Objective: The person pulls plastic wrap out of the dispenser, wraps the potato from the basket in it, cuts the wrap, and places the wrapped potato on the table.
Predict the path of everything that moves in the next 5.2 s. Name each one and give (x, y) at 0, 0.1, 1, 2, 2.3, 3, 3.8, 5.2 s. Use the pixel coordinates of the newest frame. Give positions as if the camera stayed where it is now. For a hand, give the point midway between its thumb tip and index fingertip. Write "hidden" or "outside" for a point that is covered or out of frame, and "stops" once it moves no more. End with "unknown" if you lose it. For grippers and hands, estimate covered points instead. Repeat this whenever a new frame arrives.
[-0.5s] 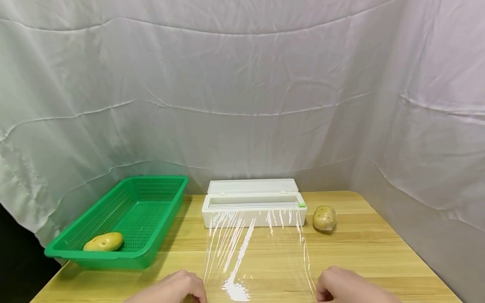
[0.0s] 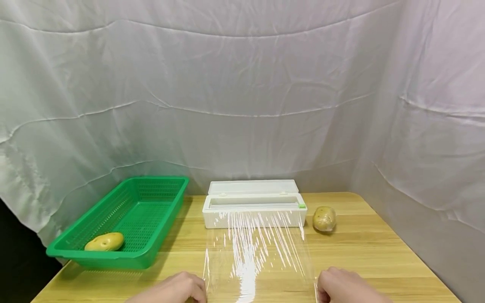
left hand: outside outside outside (193, 266) (185, 253) (157, 230) (135, 218) unknown
right hand: outside outside outside (313, 287) (312, 282) (316, 263) (320, 258) (321, 255)

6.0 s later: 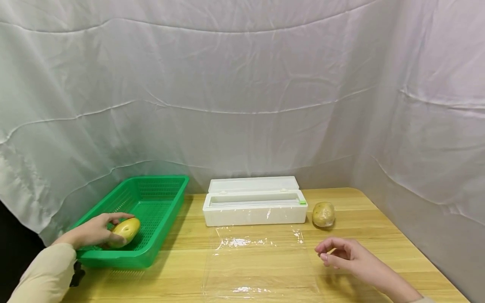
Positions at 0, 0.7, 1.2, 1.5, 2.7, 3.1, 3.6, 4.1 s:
yellow potato: (124, 231) (138, 213) (162, 209) (186, 212) (251, 249) (259, 259) (261, 261) (260, 264)
left hand: (131, 228) (146, 210) (169, 208) (193, 212) (257, 251) (264, 261) (265, 262) (263, 265)

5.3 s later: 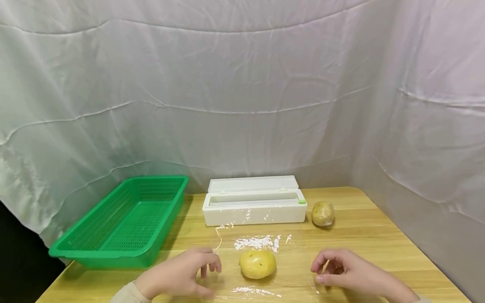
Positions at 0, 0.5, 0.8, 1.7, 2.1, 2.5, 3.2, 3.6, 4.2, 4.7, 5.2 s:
left hand: (219, 284) (202, 300) (204, 301) (204, 301) (204, 297) (204, 275) (202, 269) (204, 263) (207, 261) (207, 263) (205, 265)
right hand: (318, 275) outside outside (326, 302) (324, 296) (322, 279) (322, 275) (320, 269) (316, 263) (313, 260) (310, 257)

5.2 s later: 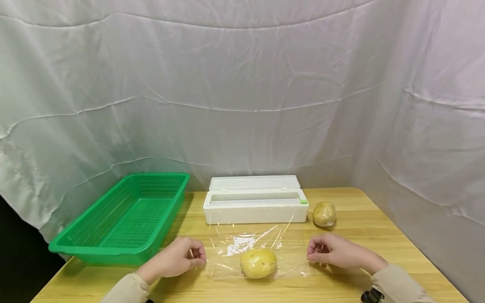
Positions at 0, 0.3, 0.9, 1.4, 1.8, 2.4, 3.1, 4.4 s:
yellow potato: (259, 263) (259, 263) (259, 263) (258, 262) (257, 260) (256, 254) (255, 247) (256, 239)
clear plastic wrap sheet: (259, 247) (259, 246) (259, 244) (258, 244) (258, 243) (257, 239) (256, 235) (256, 231)
left hand: (205, 263) (209, 260) (246, 277) (246, 273) (246, 268) (246, 256) (249, 248) (246, 235)
right hand: (311, 258) (311, 250) (275, 276) (270, 270) (269, 265) (264, 256) (260, 244) (261, 230)

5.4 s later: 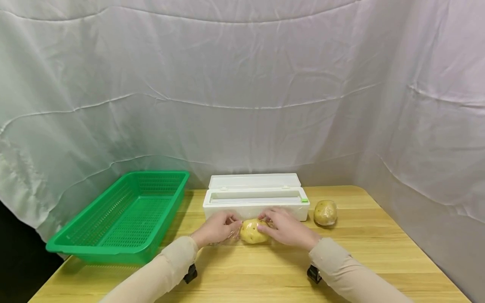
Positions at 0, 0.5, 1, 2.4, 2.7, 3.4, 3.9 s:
left hand: (243, 226) (251, 233) (250, 228) (254, 229) stops
right hand: (260, 223) (260, 227) (261, 225) (289, 226) (289, 221) (267, 227) unknown

